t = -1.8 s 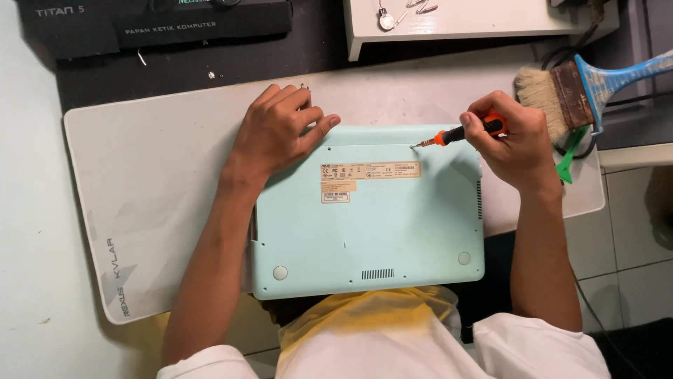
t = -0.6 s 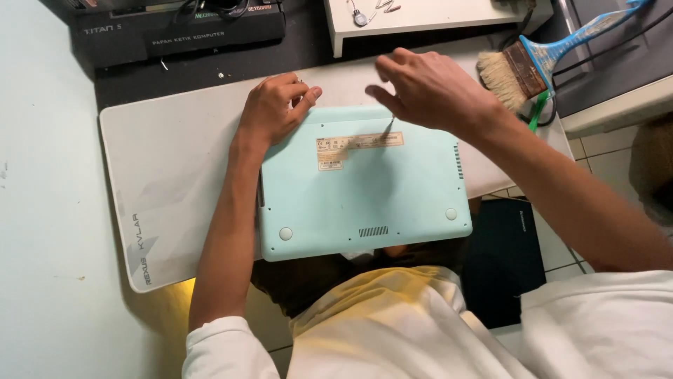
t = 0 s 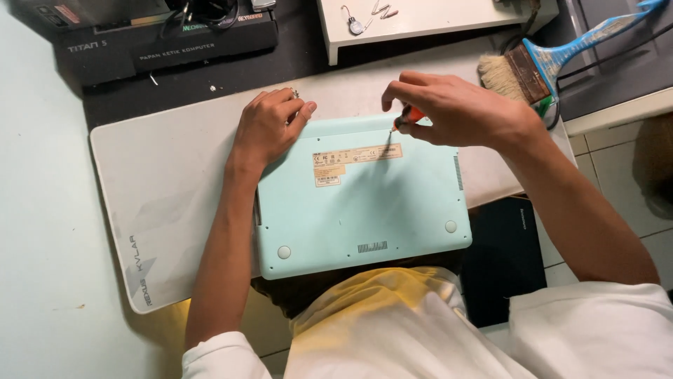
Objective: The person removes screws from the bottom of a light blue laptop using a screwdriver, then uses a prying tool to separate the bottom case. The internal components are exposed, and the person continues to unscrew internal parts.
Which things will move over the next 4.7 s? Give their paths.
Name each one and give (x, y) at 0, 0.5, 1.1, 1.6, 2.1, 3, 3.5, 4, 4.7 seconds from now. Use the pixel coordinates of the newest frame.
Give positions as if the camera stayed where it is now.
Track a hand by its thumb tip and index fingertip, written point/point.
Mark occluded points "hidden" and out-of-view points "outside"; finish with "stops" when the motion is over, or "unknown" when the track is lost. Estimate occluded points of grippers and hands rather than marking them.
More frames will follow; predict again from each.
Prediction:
orange and black screwdriver: (408, 117) (399, 119) (408, 117) (401, 111) (403, 112) (409, 109) (408, 106) (409, 106) (425, 90)
left hand: (310, 104)/(298, 116) (373, 118)/(377, 112) (370, 116)/(381, 114) (370, 117)/(381, 114) (373, 116)/(385, 113) (372, 115)/(381, 114) (371, 115)/(381, 114) (372, 116)/(383, 114) (382, 111)/(378, 111)
right hand: (409, 124)/(391, 102) (389, 113)/(405, 97) (391, 120)/(405, 102) (401, 115)/(392, 92) (390, 111)/(404, 89) (401, 110)/(409, 96) (399, 114)/(411, 100) (405, 119)/(410, 101) (425, 93)/(433, 77)

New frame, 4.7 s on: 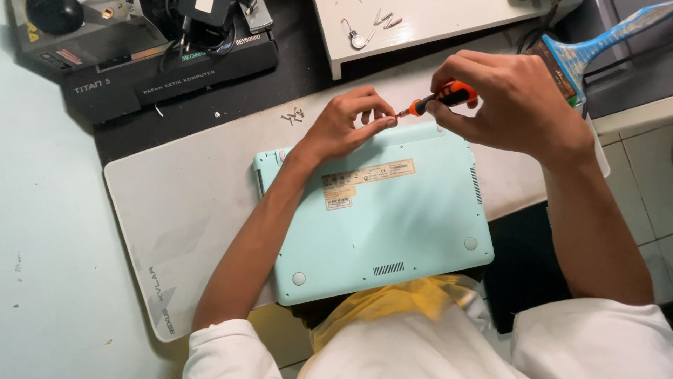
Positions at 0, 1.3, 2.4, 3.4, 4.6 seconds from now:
orange and black screwdriver: (436, 101) (473, 103) (483, 102) stops
left hand: (393, 123)/(389, 122) (364, 138)/(354, 139) (446, 115)/(452, 110) (441, 117)/(450, 114) (439, 121)/(448, 118)
right hand: (437, 104)/(445, 87) (471, 103)/(483, 92) (466, 83)/(475, 72) (479, 105)/(483, 80) (476, 112)/(476, 85)

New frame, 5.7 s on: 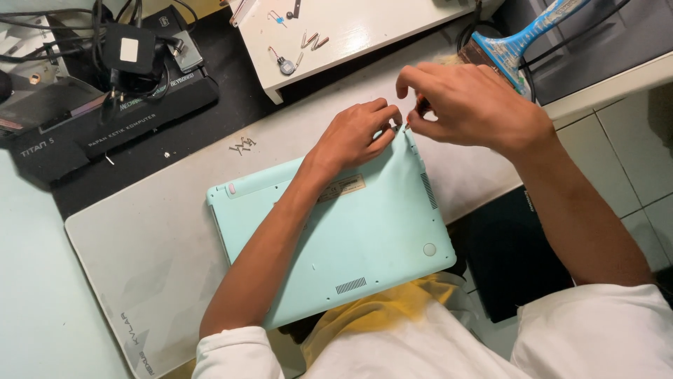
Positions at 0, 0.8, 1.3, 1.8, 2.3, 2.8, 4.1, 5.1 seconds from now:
orange and black screwdriver: (421, 111) (445, 98) (431, 109) (430, 108) (439, 105) (454, 107) (454, 124) (443, 134)
left hand: (386, 129)/(395, 125) (392, 129)/(401, 125) (387, 133)/(398, 128) (389, 133)/(399, 129) (398, 135)/(403, 126) (403, 127)/(401, 124) (401, 129)/(399, 124) (225, 147)/(227, 148)
right hand: (412, 115)/(409, 92) (433, 102)/(442, 83) (424, 111)/(431, 95) (425, 113)/(431, 96) (433, 108)/(440, 91) (451, 107)/(454, 91) (451, 117)/(457, 118) (451, 129)/(456, 125)

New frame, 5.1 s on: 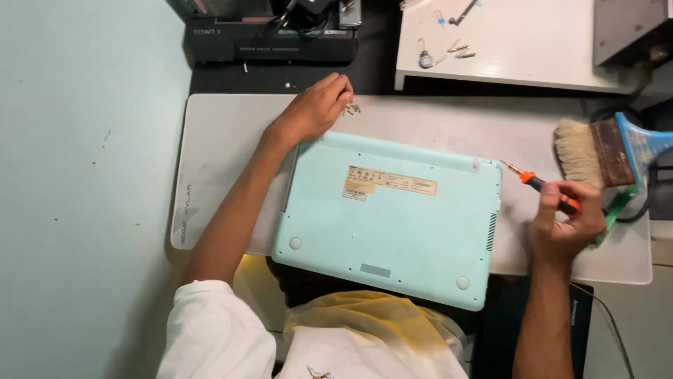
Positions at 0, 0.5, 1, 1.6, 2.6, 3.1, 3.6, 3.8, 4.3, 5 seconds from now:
light blue laptop: (388, 218) (388, 218) (388, 218) (398, 212) (403, 211) (403, 210) (401, 211) (397, 210) (385, 219) (385, 219)
orange and black screwdriver: (543, 187) (537, 175) (529, 170) (525, 175) (524, 170) (519, 166) (516, 156) (521, 160) (401, 104) (312, 111)
pile of small screws: (352, 108) (352, 108) (352, 108) (352, 108) (352, 108) (352, 108) (352, 108) (352, 108) (352, 108) (295, 112)
left hand: (351, 95)/(350, 97) (399, 177)/(411, 157) (327, 315)/(386, 360) (353, 281)/(325, 221) (316, 263)/(333, 230) (316, 257)/(332, 226) (329, 257)/(332, 225) (331, 259)/(330, 225) (366, 179)/(360, 136) (298, 120)/(291, 100)
right hand: (554, 187)/(561, 186) (548, 176)/(554, 176) (537, 169)/(542, 169) (519, 182)/(529, 170) (522, 183)/(527, 167) (524, 176)/(529, 162) (527, 161)/(528, 135) (523, 173)/(534, 157) (412, 115)/(413, 103) (319, 113)/(322, 106)

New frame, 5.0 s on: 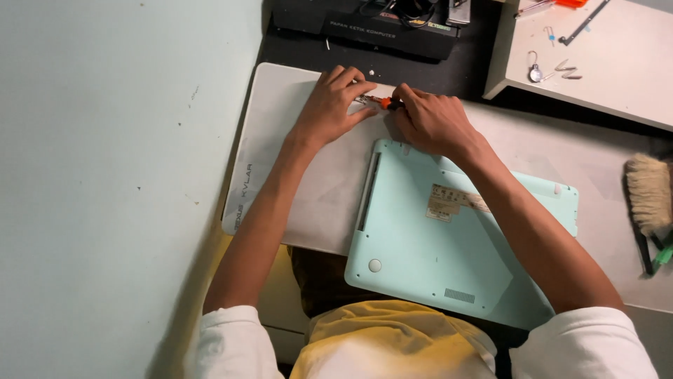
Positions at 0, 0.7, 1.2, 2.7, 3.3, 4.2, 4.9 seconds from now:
light blue laptop: (463, 234) (463, 234) (463, 234) (488, 256) outside (515, 225) (529, 231)
orange and black screwdriver: (393, 104) (441, 115) (545, 136) (315, 168) stops
pile of small screws: (363, 99) (334, 86) (344, 95) stops
left hand: (375, 110)/(374, 86) (349, 83)/(351, 83) (321, 64)/(328, 65) (375, 256)/(370, 231) (493, 343)/(512, 279) (446, 309)/(483, 256) (432, 290)/(433, 285)
right hand: (403, 108)/(406, 102) (454, 128)/(454, 114) (542, 145)/(548, 132) (396, 294)/(394, 267) outside (604, 311)/(613, 307) (526, 282)/(536, 249)

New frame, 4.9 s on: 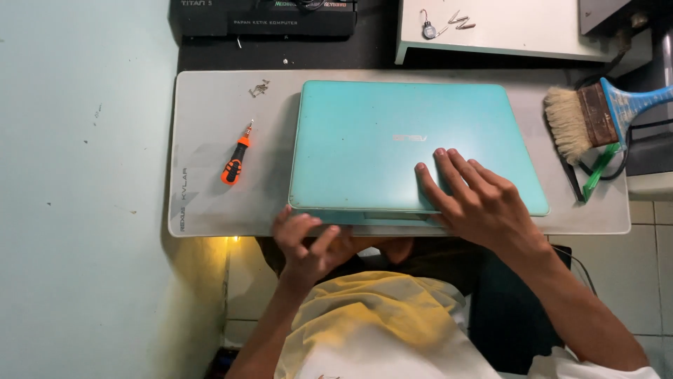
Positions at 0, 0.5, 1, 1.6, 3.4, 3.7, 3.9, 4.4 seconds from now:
light blue laptop: (412, 149) (394, 130) (398, 132) (422, 112) (427, 119) (435, 116) (454, 122) (411, 134)
left hand: (352, 226)/(342, 219) (349, 224)/(349, 203) (346, 214)/(341, 199) (299, 19)/(313, 41) unknown

